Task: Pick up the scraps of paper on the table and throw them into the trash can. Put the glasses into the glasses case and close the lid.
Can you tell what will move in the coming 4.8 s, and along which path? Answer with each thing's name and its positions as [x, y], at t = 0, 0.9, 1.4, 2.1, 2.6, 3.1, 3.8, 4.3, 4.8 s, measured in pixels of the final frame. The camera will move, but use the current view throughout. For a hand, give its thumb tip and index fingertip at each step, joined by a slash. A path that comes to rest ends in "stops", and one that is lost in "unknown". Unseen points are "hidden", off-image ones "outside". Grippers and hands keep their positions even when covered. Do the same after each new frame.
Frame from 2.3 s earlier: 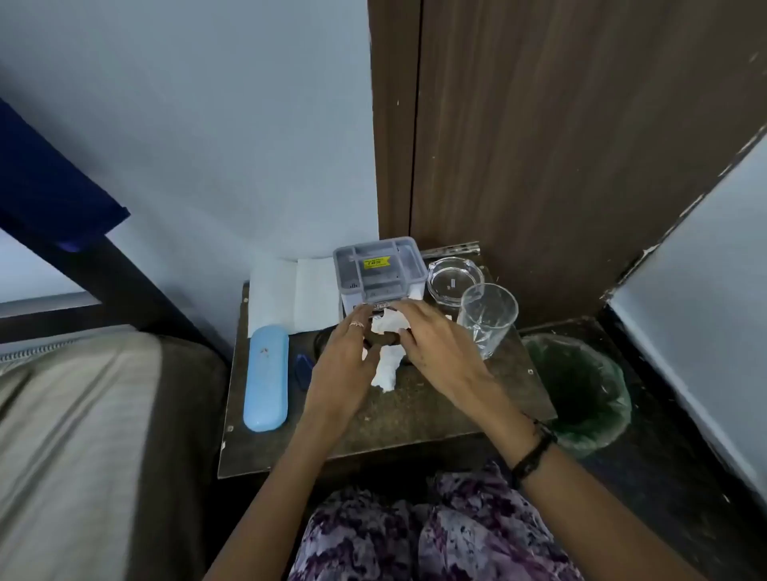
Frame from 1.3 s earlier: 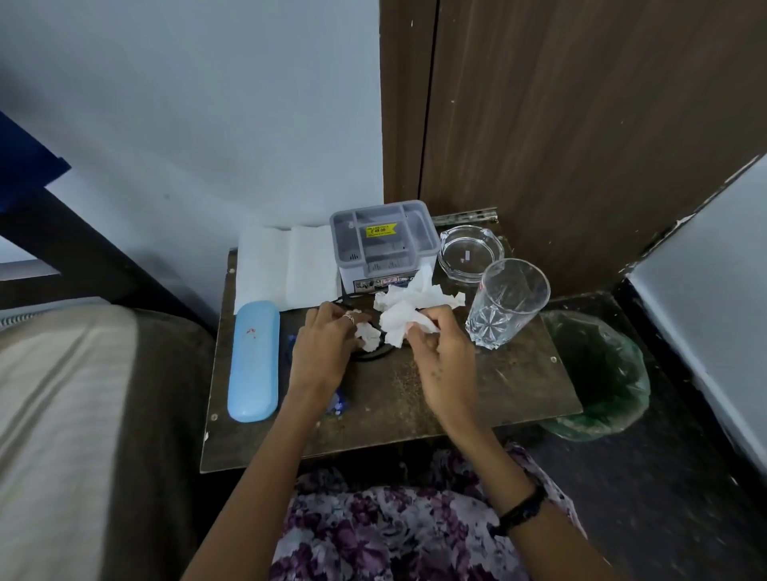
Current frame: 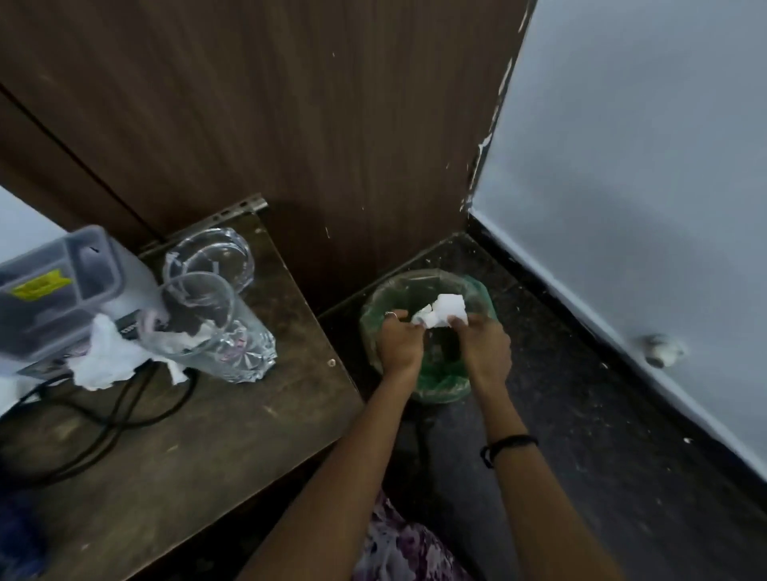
large torn white paper scrap: [117, 357] [117, 357] [129, 349] [38, 373] [294, 385] [434, 318] hidden hidden hidden
left hand: [420, 323]/[413, 313] [174, 435]/[189, 419] [108, 384]/[94, 346] [17, 409]/[12, 390] [284, 398]/[277, 407] [422, 319]/[418, 319] [337, 359]/[353, 350] [36, 473]/[36, 447] [46, 497]/[30, 443]
right hand: [456, 311]/[457, 321] [172, 406]/[161, 407] [147, 365]/[162, 312] [77, 375]/[92, 359] [340, 381]/[339, 399] [458, 324]/[463, 321] [355, 368]/[351, 367] [65, 461]/[55, 454] [135, 434]/[130, 410]

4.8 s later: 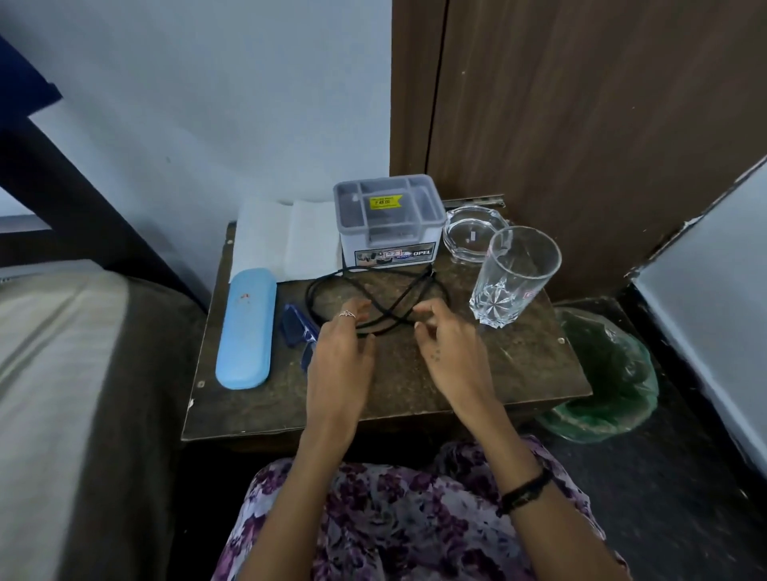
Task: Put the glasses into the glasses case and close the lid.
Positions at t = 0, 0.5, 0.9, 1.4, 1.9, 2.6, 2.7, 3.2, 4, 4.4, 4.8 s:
light blue glasses case: [247, 328] [247, 328] [250, 321] [268, 288] [399, 305] [439, 365] [437, 366] [419, 369] [419, 318] [430, 356] [426, 364]
left hand: [367, 335]/[366, 296] [325, 333]/[328, 306] [279, 348]/[245, 309] [285, 330]/[235, 279] [404, 347]/[354, 270] [429, 394]/[397, 326] [430, 394]/[392, 324] [421, 396]/[385, 327] [438, 378]/[389, 314] [403, 379]/[376, 317] [407, 387]/[372, 339]
right hand: [418, 322]/[414, 305] [336, 330]/[336, 317] [302, 328]/[300, 317] [329, 304]/[317, 304] [435, 311]/[436, 295] [452, 387]/[442, 336] [451, 386]/[442, 334] [439, 386]/[425, 328] [427, 339]/[441, 291] [456, 389]/[446, 339] [447, 383]/[432, 324]

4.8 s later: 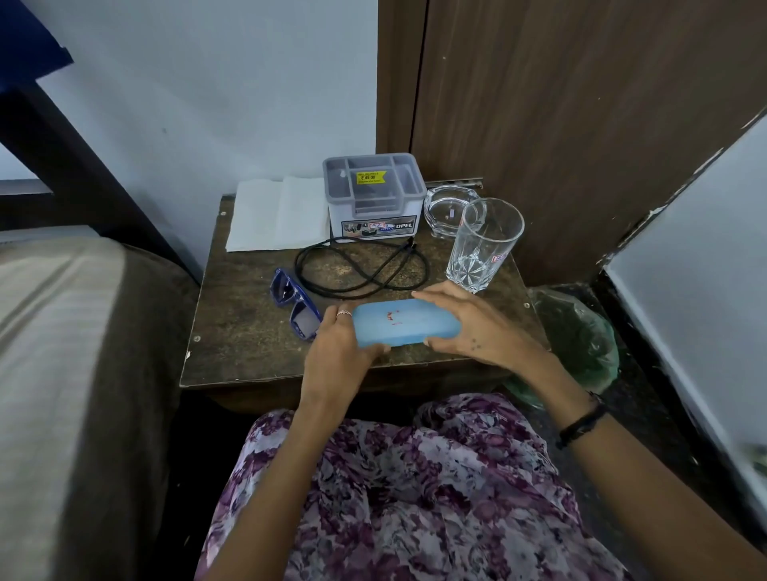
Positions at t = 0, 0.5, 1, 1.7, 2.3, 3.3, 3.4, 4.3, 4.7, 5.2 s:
light blue glasses case: [405, 322] [387, 324] [389, 317] [386, 306] [395, 302] [386, 305] [386, 304] [384, 305] [387, 309] [386, 320]
blue-framed sunglasses: [295, 304] [295, 304] [295, 304] [295, 304] [274, 288] [391, 303] [393, 318] [386, 323] [386, 323] hidden
left hand: [387, 341]/[356, 299] [380, 345]/[351, 306] [369, 341]/[343, 298] [363, 348]/[324, 273] [347, 337]/[335, 324] [362, 348]/[325, 275] [365, 348]/[326, 274] [365, 350]/[311, 269] [363, 345]/[329, 279] [354, 322]/[352, 291]
right hand: [423, 338]/[411, 286] [407, 337]/[391, 289] [407, 333]/[419, 307] [391, 255]/[389, 262] [293, 276]/[302, 281] [425, 291]/[418, 284] [427, 302]/[419, 295] [451, 276]/[448, 259] [435, 283]/[434, 263] [424, 320]/[422, 300]

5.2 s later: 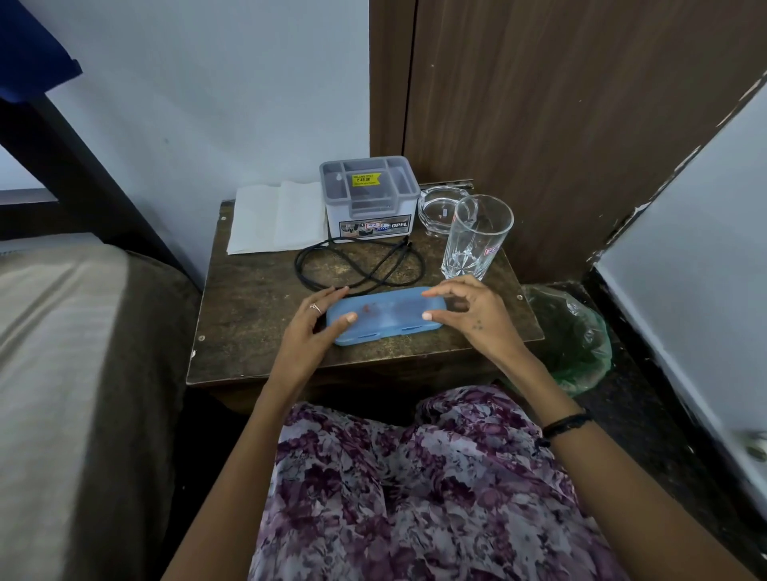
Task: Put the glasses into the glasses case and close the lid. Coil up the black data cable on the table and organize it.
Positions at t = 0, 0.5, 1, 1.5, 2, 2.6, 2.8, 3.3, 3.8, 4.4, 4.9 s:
light blue glasses case: [385, 315] [386, 318] [380, 315] [295, 281] [241, 293] stops
black data cable: [360, 265] [360, 265] [360, 265] [360, 265] [360, 265] [360, 265] [360, 265] [342, 260] [351, 269] [337, 248] [348, 252]
left hand: [355, 317]/[352, 288] [361, 330]/[354, 290] [354, 334]/[328, 284] [291, 294]/[278, 286] [232, 301]/[217, 288] [261, 300]/[265, 280] [316, 295]/[327, 282] [381, 262]/[383, 260] [377, 288]/[389, 296] [347, 252]/[368, 263] [348, 215]/[364, 187]
right hand: [422, 314]/[420, 294] [414, 320]/[415, 284] [412, 334]/[415, 287] [290, 314]/[323, 287] [229, 326]/[261, 296] [267, 308]/[267, 293] [330, 295]/[321, 285] [408, 274]/[396, 254] [398, 271]/[385, 262] [380, 247]/[348, 216] [349, 228]/[330, 237]

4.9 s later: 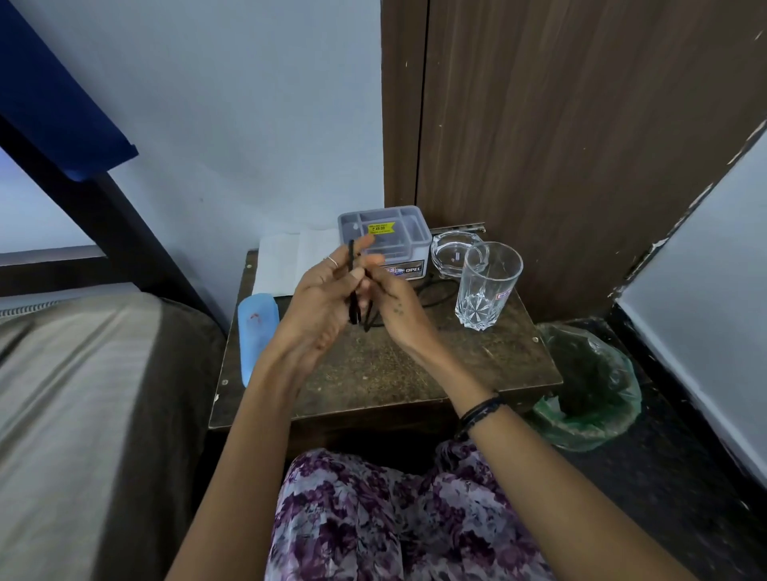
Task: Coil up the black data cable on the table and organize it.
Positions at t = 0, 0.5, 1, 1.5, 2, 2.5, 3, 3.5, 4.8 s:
black data cable: [363, 300] [356, 300] [360, 291] [365, 276] [378, 290] [355, 272] [362, 274] [344, 310] [345, 293]
left hand: [363, 266]/[378, 241] [359, 261]/[368, 261] [355, 275]/[381, 291] [362, 244]/[376, 228] [375, 277]/[385, 307] [348, 234]/[382, 240] [379, 275]/[375, 290] [360, 295]/[333, 315] [355, 286]/[332, 317]
right hand: [364, 277]/[346, 286] [359, 311]/[360, 326] [384, 265]/[373, 267] [368, 296]/[369, 317] [380, 286]/[382, 290] [368, 300]/[362, 300] [396, 309]/[390, 307] [385, 280]/[381, 276] [424, 243]/[430, 243]

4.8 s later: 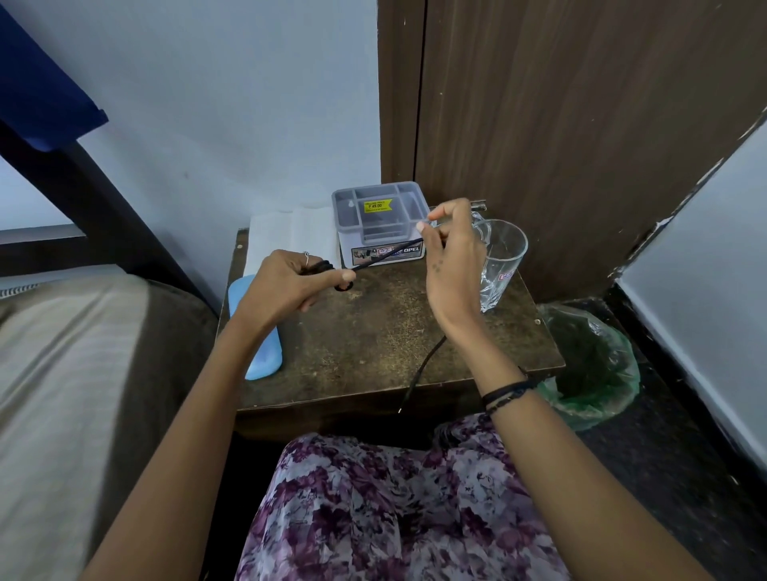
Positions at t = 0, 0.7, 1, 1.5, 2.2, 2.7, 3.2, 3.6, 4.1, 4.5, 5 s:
black data cable: [339, 274] [354, 269] [363, 269] [355, 266] [333, 256] [356, 288] [326, 269] [350, 299] [365, 318] [368, 308] [366, 291]
left hand: [350, 267]/[326, 300] [345, 238]/[346, 271] [352, 235]/[354, 264] [341, 231]/[348, 253] [353, 252]/[361, 248] [347, 253]/[368, 290] [317, 240]/[339, 231] [354, 257]/[376, 306] [379, 317]/[387, 324] [367, 288]/[374, 276] [353, 267]/[358, 276]
right hand: [424, 220]/[430, 221] [397, 250]/[378, 236] [388, 247]/[383, 230] [384, 255]/[372, 266] [365, 282]/[368, 296] [383, 253]/[378, 271] [344, 322]/[342, 322] [364, 280]/[363, 273] [363, 283]/[363, 295] [379, 273]/[376, 276] [388, 259]/[369, 285]

